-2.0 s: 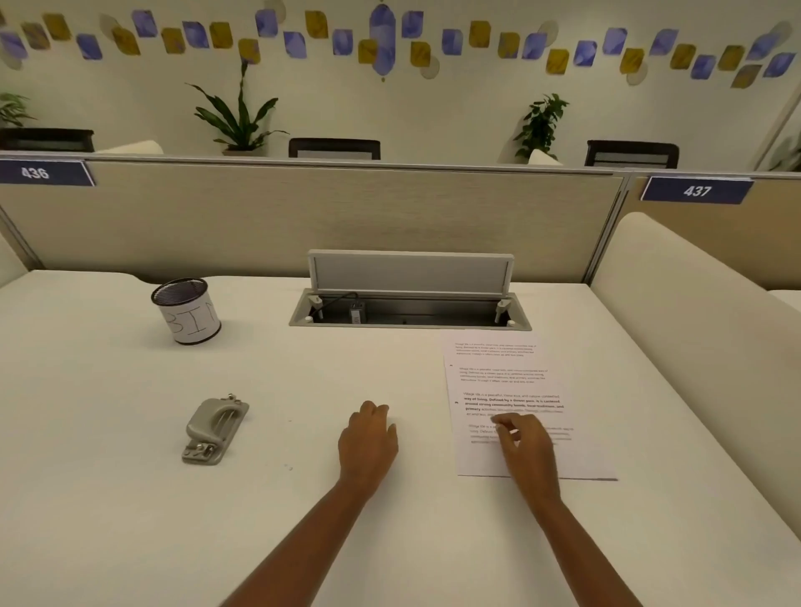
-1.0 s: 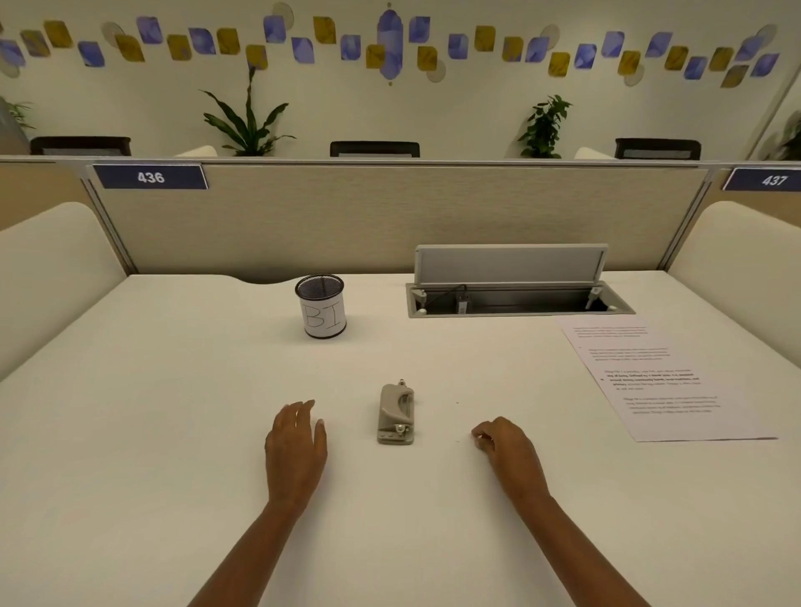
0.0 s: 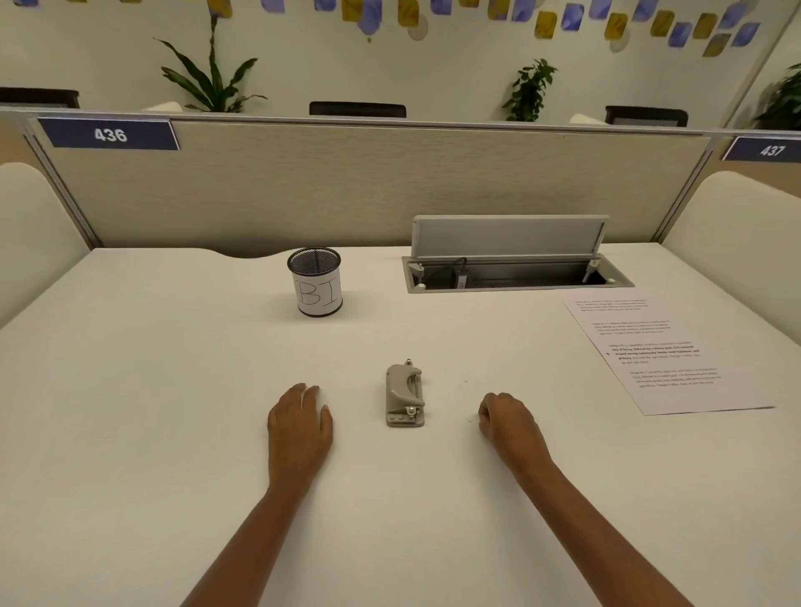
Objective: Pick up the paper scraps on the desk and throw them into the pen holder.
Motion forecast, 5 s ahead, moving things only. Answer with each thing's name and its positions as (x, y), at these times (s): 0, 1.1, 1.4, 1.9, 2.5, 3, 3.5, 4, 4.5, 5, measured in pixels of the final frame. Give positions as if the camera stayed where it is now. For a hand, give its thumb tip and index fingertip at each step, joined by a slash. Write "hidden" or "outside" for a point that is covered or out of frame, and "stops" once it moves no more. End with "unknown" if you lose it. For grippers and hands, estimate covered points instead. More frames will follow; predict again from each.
tiny white paper scrap: (482, 414) (370, 284) (330, 241) hidden hidden hidden hidden hidden hidden hidden
tiny white paper scrap: (466, 382) hidden hidden hidden hidden hidden (458, 385) (459, 384) (442, 350) (426, 317)
left hand: (321, 411)/(312, 395) (320, 365)/(314, 346) (320, 357)/(316, 338) (321, 359)/(315, 337) (333, 379)/(321, 355) (334, 387)/(324, 362) (334, 388)/(323, 366) (335, 385)/(323, 365) (335, 385)/(325, 366) (334, 377)/(326, 354)
right hand: (494, 413)/(489, 417) (367, 274)/(365, 277) (334, 241)/(330, 243) (383, 271)/(378, 268) (487, 378)/(478, 379) (474, 379)/(467, 376) (463, 380)/(465, 383) (468, 378)/(469, 383) (472, 376)/(460, 387) (430, 310)/(424, 315)

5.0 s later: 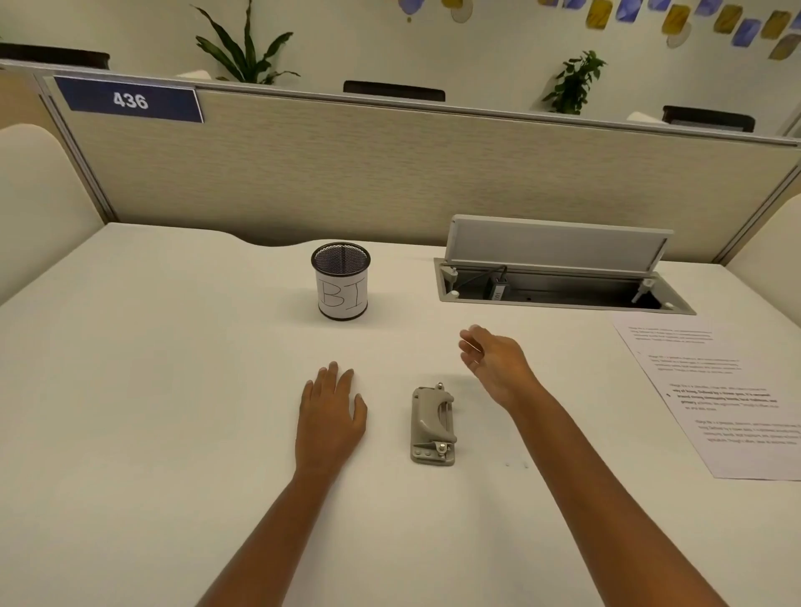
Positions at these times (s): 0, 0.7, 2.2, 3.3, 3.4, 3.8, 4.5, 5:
tiny white paper scrap: (464, 335) (347, 243) hidden hidden hidden hidden hidden hidden
tiny white paper scrap: (526, 467) (526, 467) (526, 467) (498, 460) (500, 460) (506, 446) (518, 421) (391, 269)
left hand: (355, 394)/(347, 366) (356, 384)/(349, 353) (359, 406)/(353, 374) (360, 421)/(354, 389) (360, 421)/(354, 389) (360, 422)/(354, 391) (356, 418)/(353, 389) (346, 394)/(344, 366)
right hand: (470, 329)/(461, 332) (357, 243)/(357, 262) (542, 470)/(529, 461) (508, 454)/(508, 457) (511, 454)/(510, 462) (506, 520)/(511, 501) (517, 417)/(516, 429) (387, 272)/(382, 281)

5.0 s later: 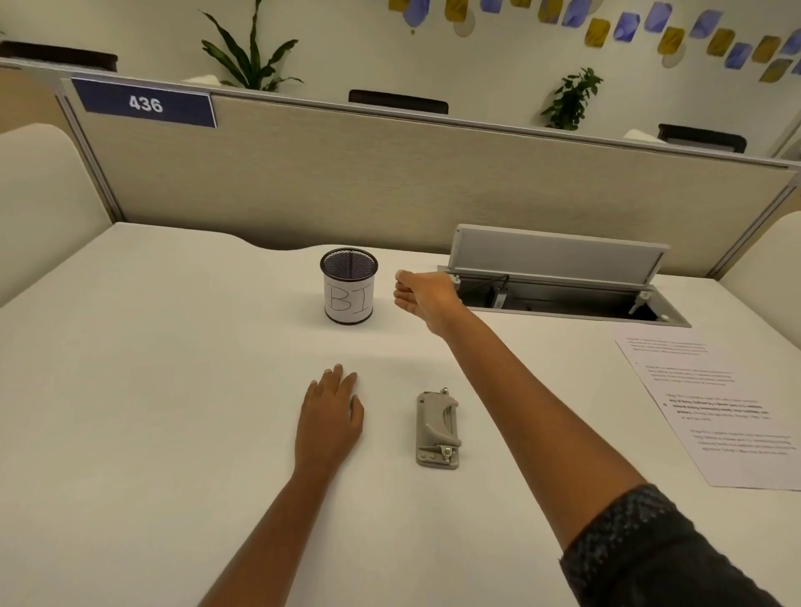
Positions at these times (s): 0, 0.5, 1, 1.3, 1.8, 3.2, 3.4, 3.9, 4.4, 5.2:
tiny white paper scrap: (399, 275) (365, 249) hidden hidden hidden hidden hidden hidden hidden hidden
tiny white paper scrap: (509, 464) (509, 464) (509, 464) (509, 464) (509, 464) (509, 464) (508, 460) hidden hidden (411, 301)
right hand: (395, 278)/(390, 286) (373, 248)/(370, 260) (452, 323)/(448, 329) (519, 418)/(510, 421) (515, 458)/(511, 463) (523, 458)/(512, 459) (520, 455)/(511, 465) (523, 446)/(522, 463) (520, 450)/(503, 455) (412, 293)/(406, 301)

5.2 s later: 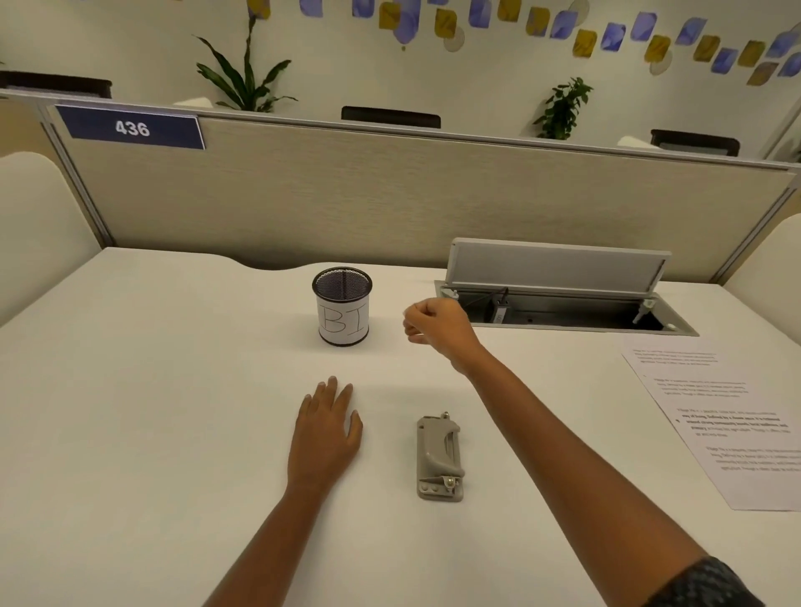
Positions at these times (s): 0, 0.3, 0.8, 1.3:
tiny white paper scrap: (407, 322) (368, 272) (351, 270) hidden
right hand: (408, 313)/(401, 321) (378, 272)/(376, 285) (362, 269)/(353, 274) (413, 317)/(405, 315)

